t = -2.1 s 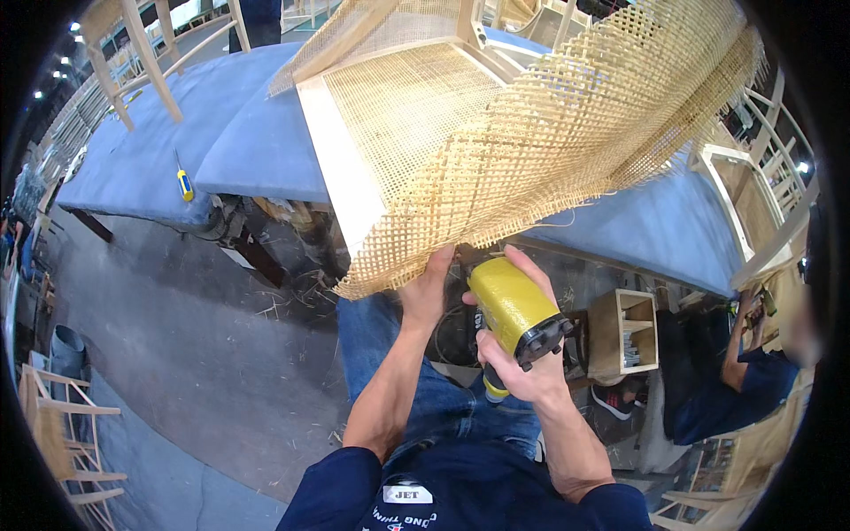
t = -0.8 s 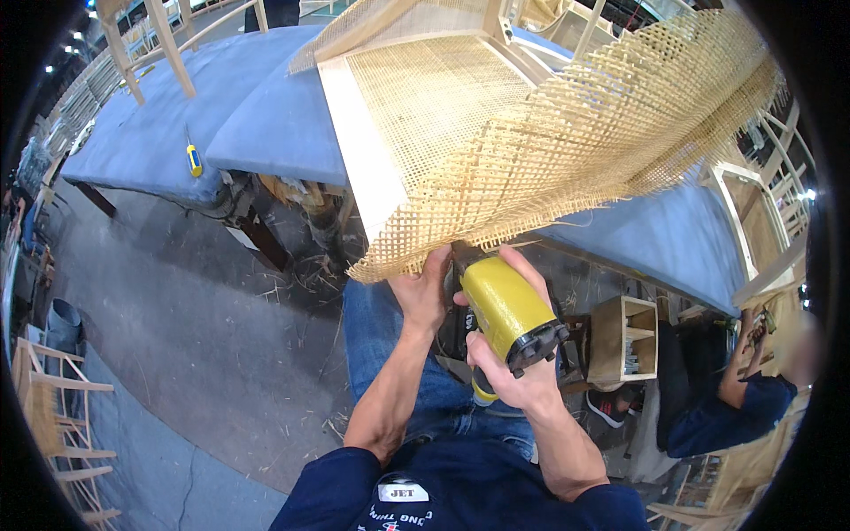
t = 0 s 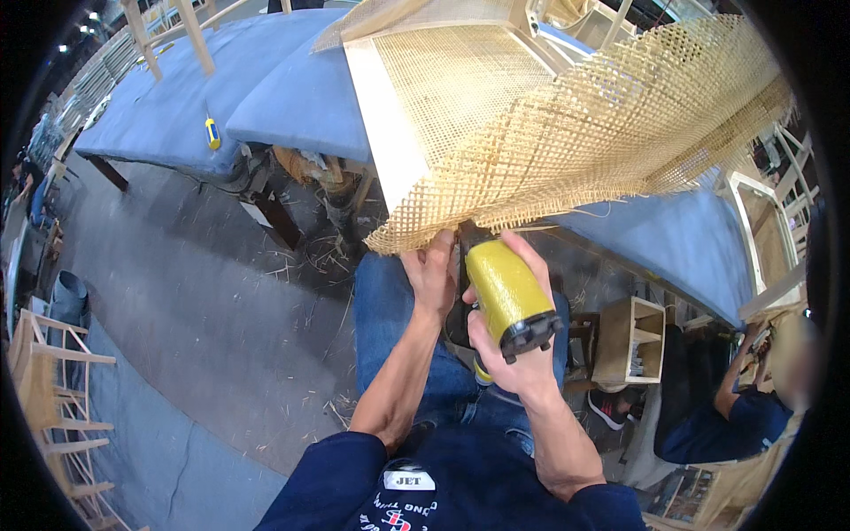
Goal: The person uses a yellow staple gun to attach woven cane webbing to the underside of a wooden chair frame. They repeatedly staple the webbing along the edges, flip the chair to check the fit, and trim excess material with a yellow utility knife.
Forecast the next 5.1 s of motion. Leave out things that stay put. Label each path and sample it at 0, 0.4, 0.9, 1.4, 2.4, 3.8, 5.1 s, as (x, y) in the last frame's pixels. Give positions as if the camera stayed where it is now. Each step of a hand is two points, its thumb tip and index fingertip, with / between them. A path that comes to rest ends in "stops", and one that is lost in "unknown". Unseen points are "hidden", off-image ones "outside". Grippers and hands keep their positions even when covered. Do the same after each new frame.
yellow pneumatic staple gun: (506, 297) (501, 301) (503, 296) (541, 333) (501, 306) (519, 323) (674, 221)
left hand: (445, 236)/(437, 212) (426, 240)/(434, 200) (427, 237)/(439, 199) (370, 343)/(385, 300) outside (347, 232)/(327, 195) (325, 208)/(285, 155)
right hand: (477, 317)/(505, 238) (472, 322)/(505, 243) (467, 321)/(494, 243) (519, 349)/(547, 284) (465, 320)/(511, 247) (495, 346)/(521, 278) (674, 235)/(683, 206)

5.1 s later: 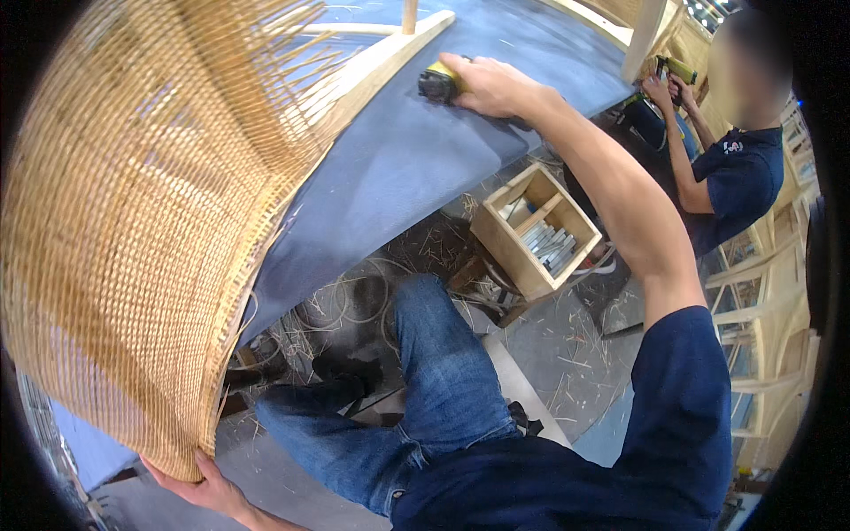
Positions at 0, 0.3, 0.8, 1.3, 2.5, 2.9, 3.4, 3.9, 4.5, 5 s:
yellow pneumatic staple gun: (449, 85) (479, 93) stops
yellow-handled screwdriver: (115, 429) (115, 429) (115, 429) (133, 442) (352, 408) (345, 409) (338, 422) (339, 412) (332, 417) (334, 402)
left hand: (185, 450)/(141, 454) (212, 437)/(151, 443) (132, 435)/(123, 438) (146, 446)/(146, 452) (271, 406)/(293, 388) (254, 396)/(285, 384) (244, 403)/(278, 384) (250, 402)/(274, 382) (243, 405)/(278, 386) (249, 404)/(283, 384)
right hand: (459, 101)/(441, 62) (455, 130)/(445, 96) (424, 129)/(412, 99) (426, 139)/(419, 119) (460, 398)/(430, 372) (475, 410)/(437, 385) (473, 439)/(443, 391) (445, 402)/(426, 376) (454, 424)/(433, 372) (465, 402)/(443, 350)

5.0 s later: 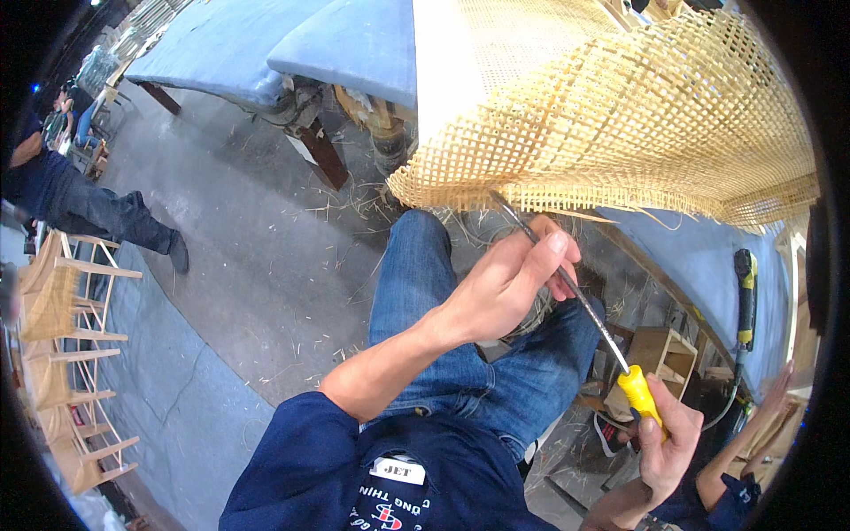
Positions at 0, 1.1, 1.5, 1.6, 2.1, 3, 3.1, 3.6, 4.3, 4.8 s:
yellow-handled screwdriver: (596, 324) (550, 330) (547, 325) (529, 313) (498, 307) (569, 304) (576, 303) (583, 296) (601, 280) (590, 287)
left hand: (555, 237)/(571, 262) (537, 243)/(541, 264) (531, 245)/(533, 260) (523, 245)/(523, 253) (511, 248)/(503, 239) (543, 241)/(540, 250) (548, 242)/(544, 251) (560, 244)/(552, 251) (565, 240)/(557, 259) (558, 240)/(554, 278)
right hand: (644, 420)/(653, 379) (570, 409)/(579, 380) (569, 402)/(578, 368) (542, 383)/(548, 351) (502, 351)/(478, 328) (586, 370)/(600, 339) (594, 368)/(607, 339) (598, 368)/(614, 337) (637, 332)/(640, 316) (623, 363)/(617, 315)

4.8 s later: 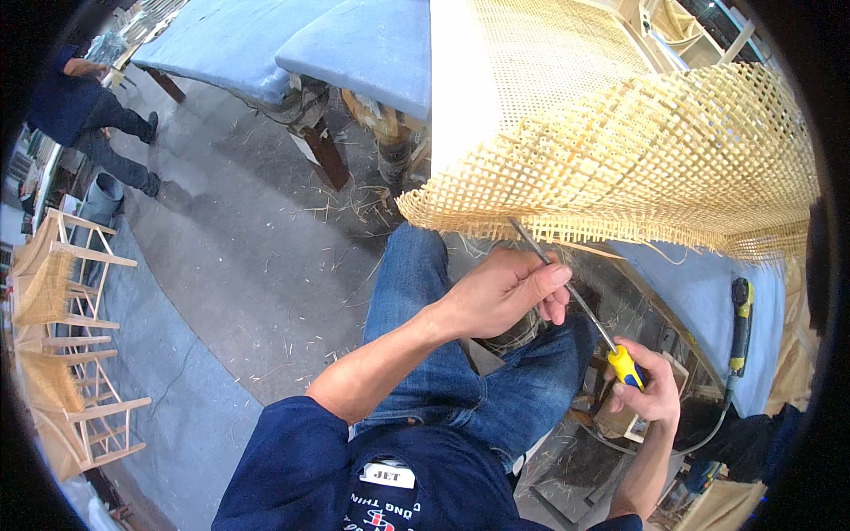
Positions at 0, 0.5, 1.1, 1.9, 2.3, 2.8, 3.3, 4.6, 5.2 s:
yellow-handled screwdriver: (590, 315) (581, 295) (561, 265) (505, 284) (476, 313) (511, 343) (580, 345) (619, 341) (565, 326)
left hand: (563, 269)/(556, 305) (555, 265)/(551, 287) (534, 252)/(534, 269) (383, 248)/(405, 249) (301, 252)/(339, 228) (456, 282)/(474, 281) (529, 264)/(541, 281) (529, 237)/(542, 260) (520, 233)/(529, 233)
right hand: (616, 388)/(614, 341) (613, 340)/(616, 309) (593, 285)/(604, 259) (546, 303)/(552, 275) (510, 350)/(522, 324) (519, 384)/(533, 360) (607, 426)/(621, 400) (678, 432)/(675, 390) (597, 412)/(598, 378)

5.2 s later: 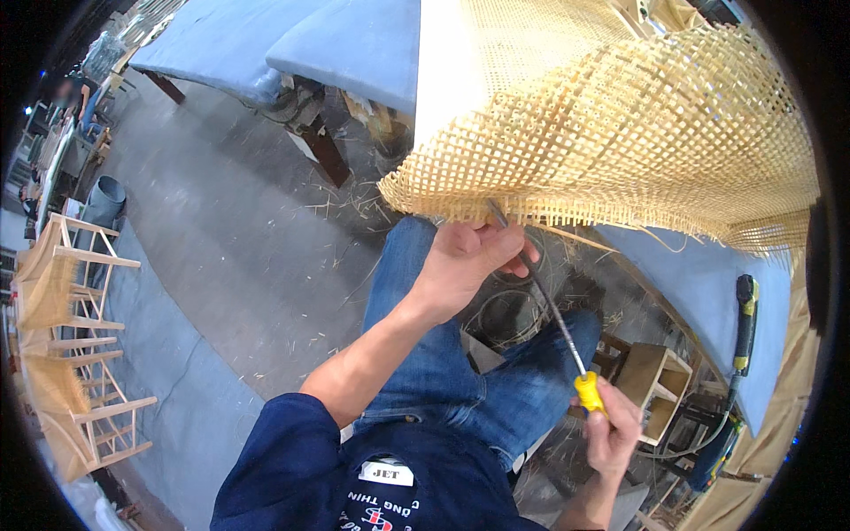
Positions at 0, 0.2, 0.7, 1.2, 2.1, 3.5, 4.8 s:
yellow-handled screwdriver: (560, 325) (580, 331) (590, 324) (557, 326) (496, 301) (495, 315) (494, 272)
left hand: (513, 230)/(523, 229) (516, 231)/(531, 229) (513, 227)/(521, 191) (508, 241)/(513, 180) (477, 240)/(486, 202) (487, 242)/(495, 197) (488, 238)/(487, 214)
right hand: (594, 413)/(596, 378) (618, 417)/(621, 379) (640, 422)/(645, 385) (578, 401)/(585, 375) (482, 350)/(483, 324) (484, 364)/(485, 336) (509, 264)/(480, 283)

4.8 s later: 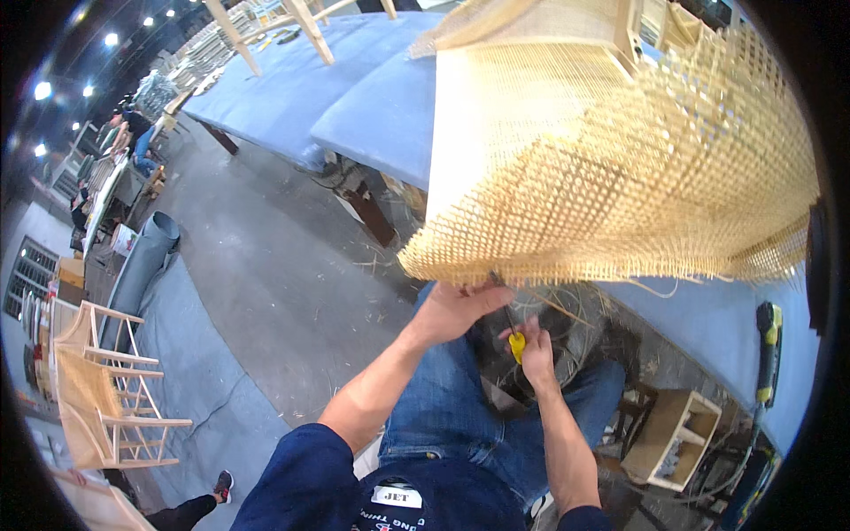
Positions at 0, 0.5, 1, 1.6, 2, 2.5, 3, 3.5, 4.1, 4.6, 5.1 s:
yellow pneumatic staple gun: (769, 350) (769, 350) (769, 350) (769, 350) (769, 350) (762, 327) (748, 351) (576, 399) (502, 360) (485, 358) (487, 359)
yellow-handled screwdriver: (511, 325) (516, 325) (458, 341) (290, 128) (309, 115) (317, 107) (288, 148) stops
left hand: (502, 294)/(502, 273) (511, 294)/(518, 286) (407, 351)/(432, 331) (300, 158)/(288, 137) (301, 140)/(300, 119) (315, 127)/(323, 116) (527, 167)/(540, 131) (530, 161)/(546, 131) (538, 160)/(547, 131) stops
right hand: (532, 317)/(506, 336) (521, 301)/(500, 322) (491, 348)/(478, 358) (532, 395)/(534, 377) (654, 430)/(662, 420) (763, 337)/(779, 305) (747, 373)/(771, 327) (549, 416)/(624, 340) (488, 371)/(551, 315) (479, 364)/(536, 308) (479, 367)/(532, 306)

